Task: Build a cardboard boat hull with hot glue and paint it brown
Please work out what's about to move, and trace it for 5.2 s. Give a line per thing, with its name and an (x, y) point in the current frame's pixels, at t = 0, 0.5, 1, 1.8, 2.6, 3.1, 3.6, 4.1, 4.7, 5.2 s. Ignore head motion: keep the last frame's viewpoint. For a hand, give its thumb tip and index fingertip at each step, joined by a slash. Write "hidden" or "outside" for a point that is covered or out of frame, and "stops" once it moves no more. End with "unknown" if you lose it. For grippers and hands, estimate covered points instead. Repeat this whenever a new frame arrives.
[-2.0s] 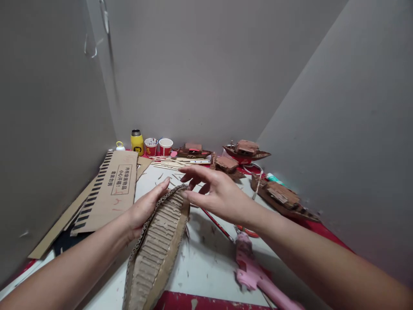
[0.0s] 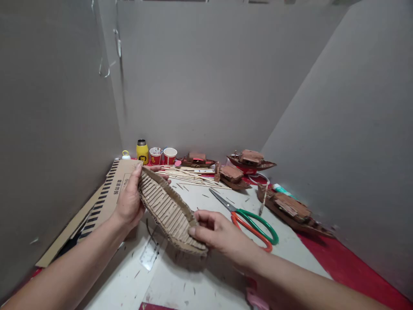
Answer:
cardboard boat hull: (169, 212) (167, 251) (169, 253) (159, 242) (158, 246) (169, 268) (179, 290) outside outside (186, 305)
pink hot glue gun: (257, 298) (257, 298) (257, 298) (264, 288) (384, 284) (232, 256) (246, 249) (246, 265) (271, 249) (228, 255)
thin pale strip: hidden hidden hidden hidden (385, 292) (223, 251) (226, 238) (213, 241) (145, 169) (129, 172)
left hand: (142, 163)/(159, 167) (160, 177)/(183, 190) (162, 178)/(186, 196) (152, 175)/(169, 187) (150, 172)/(168, 186) unknown
right hand: (187, 233)/(191, 232) (175, 200)/(172, 181) (175, 203)/(171, 200) (271, 286)/(260, 258) (345, 302)/(289, 269) (217, 262)/(203, 243) (228, 252)/(221, 248) (232, 266)/(232, 267) (239, 240)/(226, 213) (214, 258)/(203, 248)

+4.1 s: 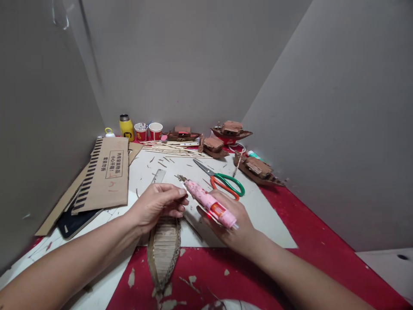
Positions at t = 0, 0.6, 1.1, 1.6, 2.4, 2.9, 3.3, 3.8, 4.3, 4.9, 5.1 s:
cardboard boat hull: (165, 244) (165, 244) (165, 236) (165, 232) (168, 230) (166, 221) (168, 200) (194, 227) (191, 224) (191, 218) (190, 220)
pink hot glue gun: (210, 204) (224, 187) (199, 201) (200, 205) (201, 205) (198, 211) (221, 196) (201, 193) (201, 194) (206, 187) (207, 189)
thin pale strip: (192, 198) (129, 145) (114, 150) stops
left hand: (190, 192)/(187, 200) (127, 146)/(124, 148) (172, 200)/(165, 201) (173, 192)/(172, 195) (173, 193)/(173, 198) (168, 186)/(168, 191) (159, 170)/(158, 174) (188, 200)/(183, 202) (186, 203)/(183, 203) (178, 191)/(191, 197) (176, 192)/(193, 199)
right hand: (204, 211)/(203, 211) (210, 192)/(201, 174) (191, 209)/(184, 204) (195, 212)/(203, 218) (195, 211)/(203, 218) (193, 218)/(197, 223) (203, 205)/(198, 193) (189, 207)/(186, 189) (191, 207)/(189, 198) (192, 198)/(190, 185) (189, 200)/(189, 186)

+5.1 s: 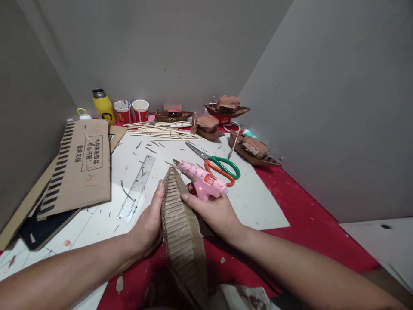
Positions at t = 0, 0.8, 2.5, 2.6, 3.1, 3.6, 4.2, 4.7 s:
cardboard boat hull: (183, 232) (147, 241) (149, 235) (149, 232) (150, 209) (155, 194) (153, 191) (153, 184)
pink hot glue gun: (203, 180) (225, 176) (231, 199) (214, 210) (227, 203) (260, 233) (252, 242) (240, 234)
left hand: (165, 184)/(185, 189) (172, 183)/(188, 208) (161, 177)/(184, 196) (161, 176)/(178, 197) (146, 165)/(167, 185) (168, 195)/(166, 164) (162, 199)/(160, 160) (165, 193)/(161, 146)
right hand: (181, 193)/(180, 176) (196, 188)/(198, 176) (210, 213)/(203, 202) (197, 224)/(199, 222) (206, 218)/(203, 210) (243, 254)/(206, 218) (239, 269)/(221, 238) (226, 254)/(215, 233)

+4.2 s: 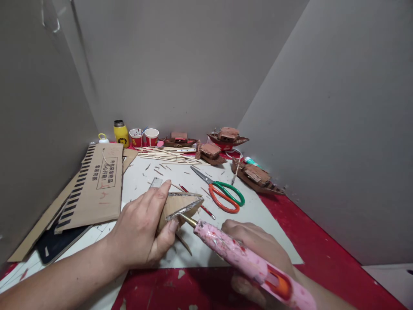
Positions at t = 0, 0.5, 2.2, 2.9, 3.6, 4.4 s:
cardboard boat hull: (165, 211) (166, 205) (183, 238) (187, 241) (153, 251) (164, 267)
pink hot glue gun: (252, 263) (243, 257) hidden (241, 215) (255, 228) (235, 204)
left hand: (173, 219)/(172, 184) (175, 214)/(175, 174) (196, 248)/(190, 217) (200, 244)/(199, 225) (160, 184)/(188, 215) (175, 202)/(202, 234)
right hand: (240, 285)/(225, 260) (229, 273)/(221, 257) unknown

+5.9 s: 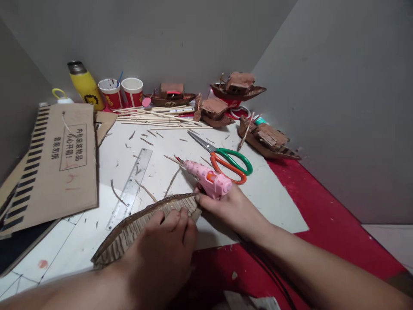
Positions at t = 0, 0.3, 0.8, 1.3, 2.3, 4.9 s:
cardboard boat hull: (147, 228) (179, 211) (194, 219) (192, 218) (236, 211) (251, 231)
pink hot glue gun: (208, 178) (247, 172) (268, 192) (253, 190) (329, 168) (397, 192)
short tan cardboard scrap: (147, 191) (147, 191) (147, 191) (147, 191) (173, 199) hidden
left hand: (196, 250)/(194, 219) (192, 275)/(195, 245) (196, 269)/(198, 237) (202, 270)/(200, 238) (163, 198)/(165, 204) (108, 228)/(119, 204)
right hand: (197, 194)/(185, 167) (224, 187)/(215, 151) (245, 204)/(230, 168) (240, 205)/(226, 176) (285, 186)/(288, 177) (319, 209)/(327, 194)

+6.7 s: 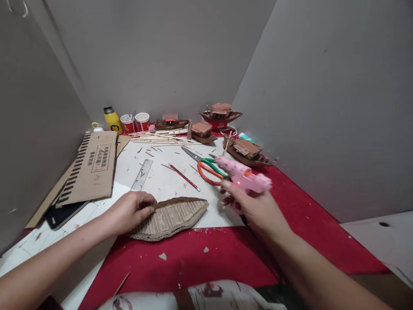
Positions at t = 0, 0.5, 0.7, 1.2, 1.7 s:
cardboard boat hull: (169, 219) (173, 204) stops
pink hot glue gun: (243, 177) (239, 180) (238, 181) (234, 185) (230, 193)
left hand: (154, 208)/(156, 211) (159, 186)/(161, 190) (153, 187)/(156, 185) (174, 224)/(186, 214) (171, 223)/(181, 217)

